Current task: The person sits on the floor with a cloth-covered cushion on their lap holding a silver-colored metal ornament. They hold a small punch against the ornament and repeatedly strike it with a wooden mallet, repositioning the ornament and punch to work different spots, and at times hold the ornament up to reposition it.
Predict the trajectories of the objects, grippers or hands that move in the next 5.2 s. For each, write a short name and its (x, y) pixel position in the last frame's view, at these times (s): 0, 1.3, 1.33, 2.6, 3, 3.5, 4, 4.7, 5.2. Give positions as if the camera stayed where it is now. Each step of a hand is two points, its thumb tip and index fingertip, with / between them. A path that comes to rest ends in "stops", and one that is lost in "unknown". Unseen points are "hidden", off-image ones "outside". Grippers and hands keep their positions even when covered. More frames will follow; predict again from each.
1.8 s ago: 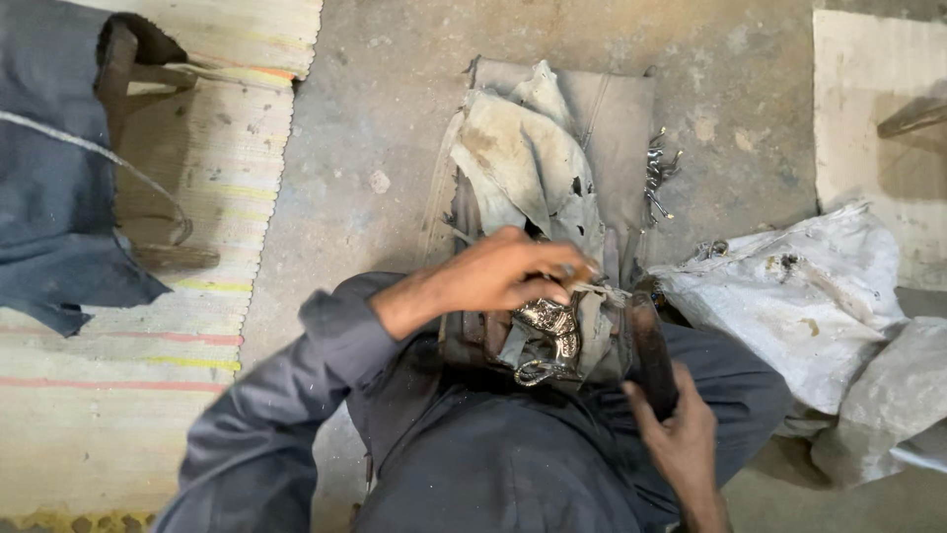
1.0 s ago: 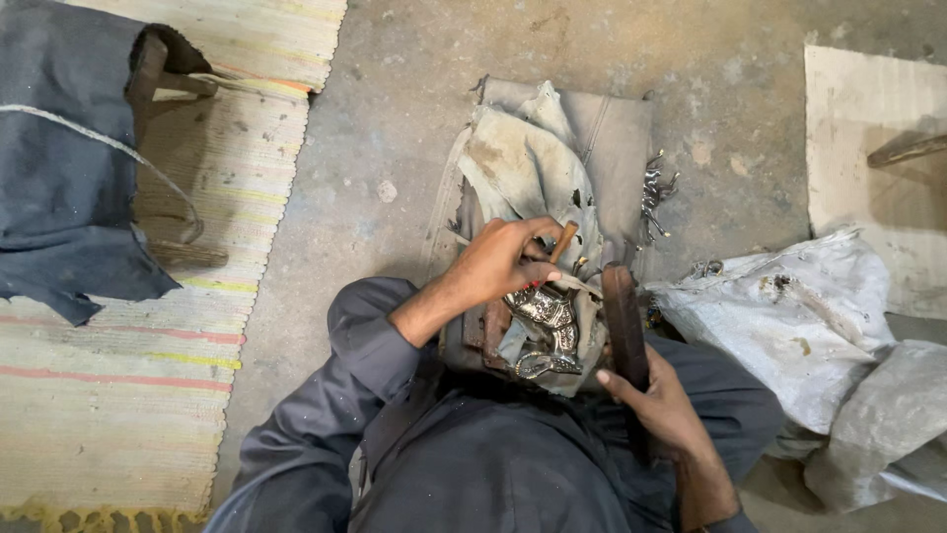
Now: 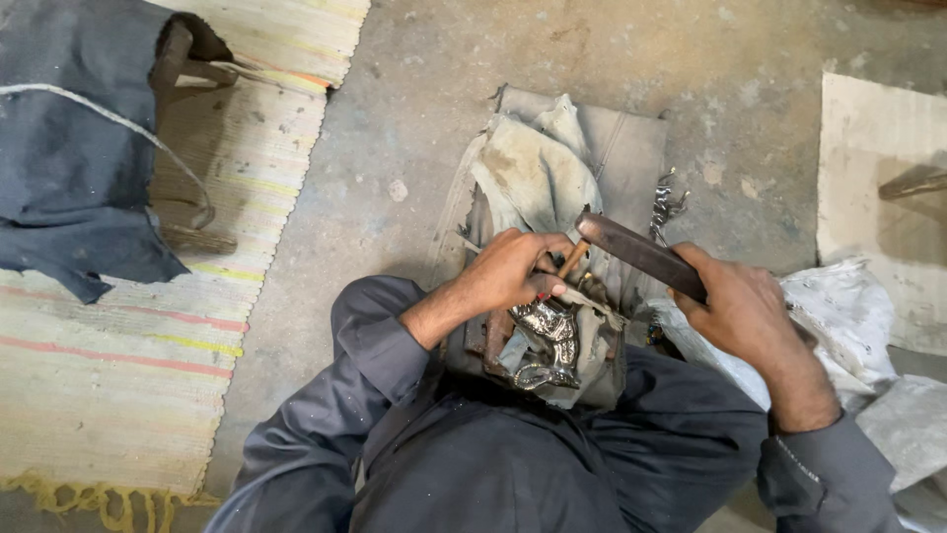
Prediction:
dark wooden mallet stick: (673, 271) (686, 249) (678, 250) (680, 277) (715, 223) (686, 275) (681, 259) (716, 239) (700, 247)
small orange-brown punch: (570, 262) (569, 269) (569, 268) (564, 276) (556, 278) (560, 278) (559, 281) (555, 286) (559, 291)
left hand: (567, 294)/(575, 255) (560, 298)/(571, 260) (560, 298)/(571, 261) (558, 306)/(565, 272) (555, 303)/(561, 269) (561, 302)/(566, 267) (560, 305)/(563, 267) (551, 307)/(554, 267) (559, 314)/(561, 273)
right hand: (672, 290)/(678, 249) (674, 291)/(688, 262) (674, 293)/(686, 263) (677, 290)/(682, 264) (677, 266)/(699, 244) (689, 302)/(684, 264) (680, 294)/(686, 258) (691, 263)/(724, 251) (694, 292)/(697, 260)

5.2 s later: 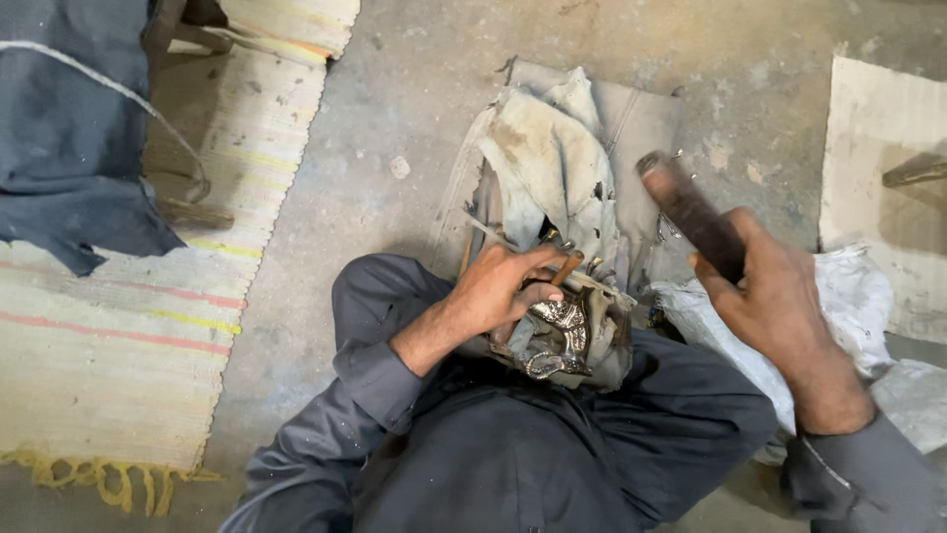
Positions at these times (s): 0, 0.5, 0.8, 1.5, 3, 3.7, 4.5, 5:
dark wooden mallet stick: (706, 231) (693, 279) (700, 278) (697, 297) hidden hidden (590, 422) (590, 422)
small orange-brown punch: (562, 272) (559, 280) (556, 283) (556, 297) (484, 308) (482, 304) (527, 316) (476, 243)
silver deer-shaped ornament: (562, 320) (562, 320) (562, 320) (562, 320) (562, 320) (562, 320) (555, 291) (554, 285)
left hand: (562, 296)/(564, 254) (555, 300)/(559, 268) (549, 302)/(556, 271) (540, 311)/(554, 285) (507, 338)/(482, 294) (501, 322)/(500, 287) (540, 326)/(534, 299) (491, 259)/(483, 230)
right hand: (697, 276)/(702, 243) (698, 293)/(697, 260) (698, 292)/(696, 262) (700, 309)/(702, 275) (626, 389)/(630, 367) (574, 341)/(585, 317) (554, 308)/(580, 243) (544, 296)/(570, 254)

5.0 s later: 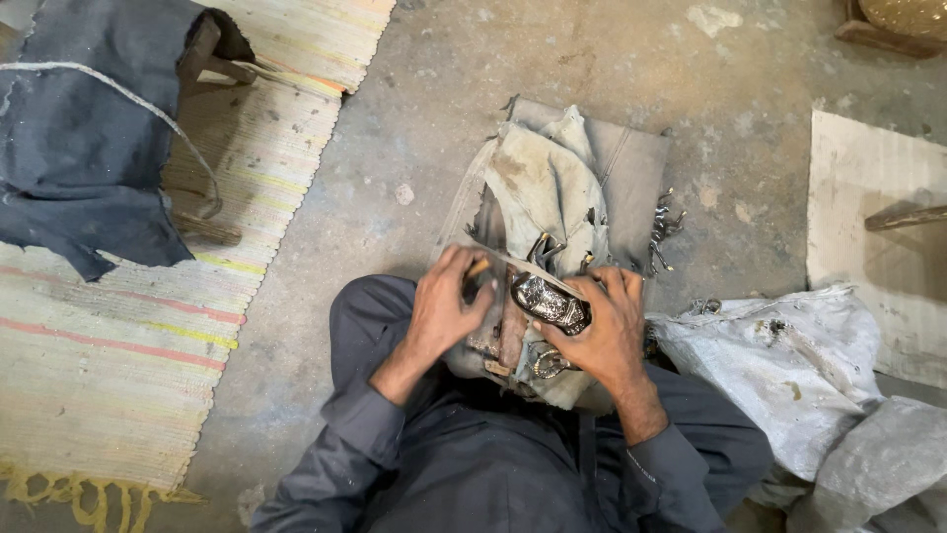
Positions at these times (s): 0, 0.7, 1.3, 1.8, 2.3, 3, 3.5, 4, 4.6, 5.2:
dark wooden mallet stick: (586, 444) (586, 444) (586, 444) (586, 444) (593, 432) (674, 373) (647, 264) (711, 203) (698, 204) (641, 237)
small orange-brown punch: (475, 269) (492, 248) (508, 229) (492, 227) (488, 260) (529, 255) (525, 259) (531, 264) (531, 271) (474, 260)
pale tattered rag: (547, 190) (584, 205) (595, 194) stops
left hand: (489, 285)/(482, 258) (558, 202)/(603, 104) (535, 250)/(521, 212) (492, 240)/(499, 220) (506, 281)/(499, 255) (547, 273)/(528, 246) (546, 275)/(523, 248) (547, 284)/(521, 261) (548, 288)/(523, 267) (482, 267)/(481, 258)
right hand: (540, 324)/(566, 284) (529, 325)/(562, 291) (528, 329)/(562, 300) (597, 330)/(623, 303) (562, 414)/(592, 394) (651, 373)/(647, 361) (639, 293)/(649, 263) (681, 216)/(654, 197) (673, 222)/(643, 205) (633, 286)/(655, 266)

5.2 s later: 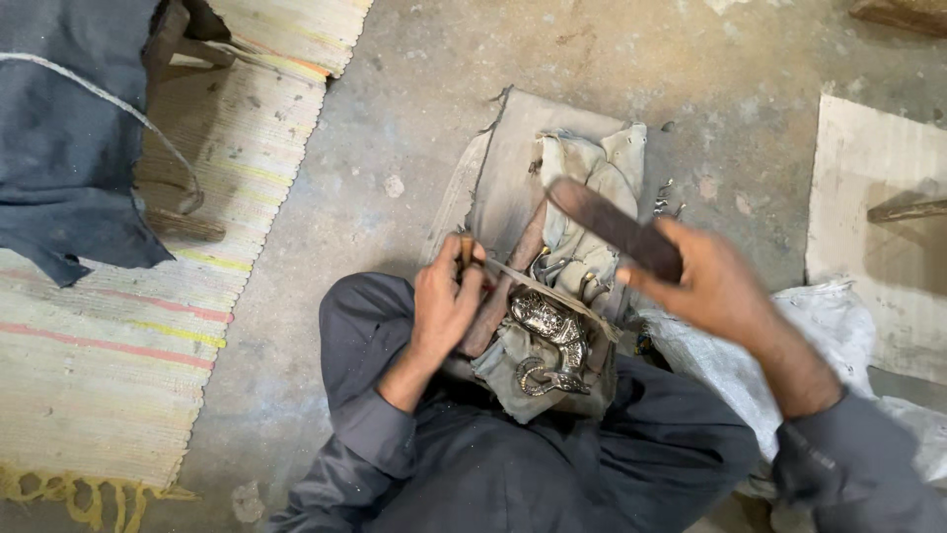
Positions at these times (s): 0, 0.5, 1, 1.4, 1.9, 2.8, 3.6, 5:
dark wooden mallet stick: (636, 241) (608, 333) (590, 336) (623, 346) (620, 354) (647, 284) (712, 232) (704, 233)
small orange-brown punch: (466, 253) (477, 312) (484, 370) (476, 318) (488, 249) (545, 255) stops
silver deer-shaped ornament: (550, 323) (537, 326) (529, 320) (540, 313) (542, 326) stops
left hand: (475, 261)/(474, 251) (498, 334)/(486, 319) (490, 373)/(494, 350) (499, 346)/(484, 306) (504, 262)/(501, 237) (554, 275)/(540, 245) (551, 276)/(531, 255) (556, 276)/(544, 240)
right hand: (628, 282)/(650, 261) (557, 364)/(586, 331) (544, 364)/(571, 334) (582, 352)/(598, 331) (598, 349)/(593, 347) (633, 324)/(639, 298) (695, 247)/(676, 204) (693, 248)/(682, 211)

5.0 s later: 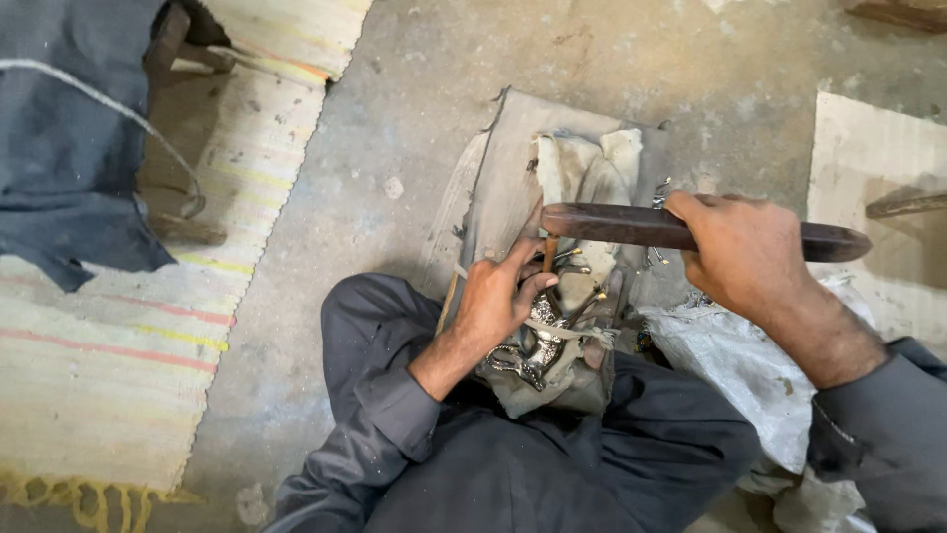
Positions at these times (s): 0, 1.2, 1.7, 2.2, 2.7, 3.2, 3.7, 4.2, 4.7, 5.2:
dark wooden mallet stick: (703, 231) (669, 238) (682, 243) (687, 252) (690, 252) (686, 222) (703, 258) (702, 223) (697, 254) (707, 258)
small orange-brown punch: (549, 256) (552, 264) (554, 265) (557, 267) (552, 270) (549, 272) (551, 272) (545, 273) stops
left hand: (557, 275)/(544, 241) (554, 285)/(553, 249) (558, 282)/(556, 246) (555, 286)/(561, 247) (547, 291)/(550, 254) (548, 290)/(552, 256) (536, 290)/(551, 253) (542, 294)/(546, 256) (536, 292)/(546, 259) (524, 296)/(542, 266)
right hand: (693, 246)/(681, 210) (666, 259)/(678, 232) (667, 255)/(676, 232) (676, 260)/(686, 236) (682, 259)/(678, 235) (679, 259)/(688, 235) (693, 265)/(687, 241) (682, 248)/(701, 231) (682, 261)/(684, 231) (693, 264)/(680, 236)

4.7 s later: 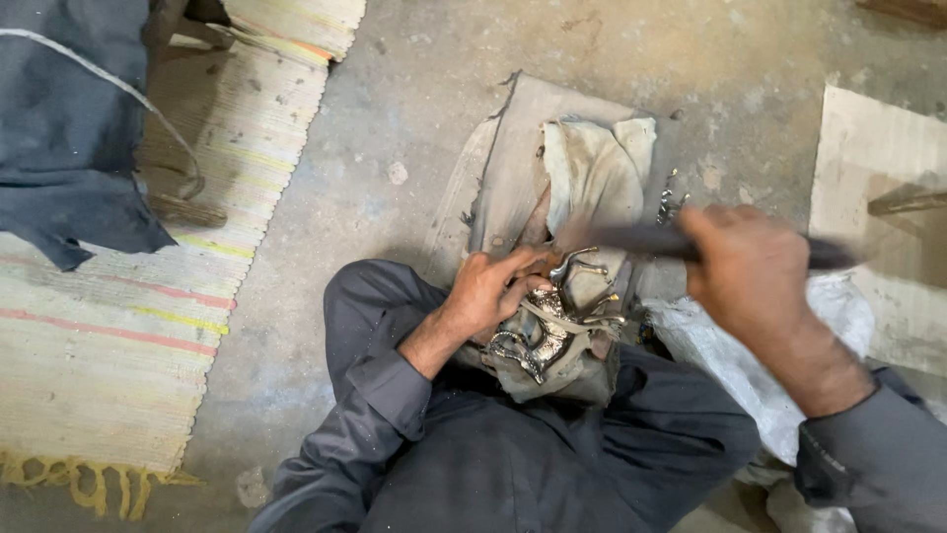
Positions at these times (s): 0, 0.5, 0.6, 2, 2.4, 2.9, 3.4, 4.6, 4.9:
dark wooden mallet stick: (703, 246) (713, 250) (690, 225) (701, 305) (705, 306) (756, 272) (709, 295) (721, 277) (714, 299)
small orange-brown punch: (549, 262) (544, 266) (546, 268) (589, 269) (590, 268) (591, 262) (589, 263) (585, 267) (579, 268)
left hand: (538, 281)/(550, 248) (526, 285)/(545, 255) (523, 283)/(543, 258) (578, 292)/(603, 262) (577, 290)/(601, 259) (577, 287)/(603, 249) (575, 286)/(602, 256) (569, 285)/(595, 257) (567, 280)/(588, 260)
right hand: (687, 253)/(691, 222) (698, 256)/(686, 228) (689, 253)/(687, 225) (696, 312)/(707, 288) (701, 307)/(715, 286) (709, 295)/(729, 284) (702, 301)/(716, 278) stops

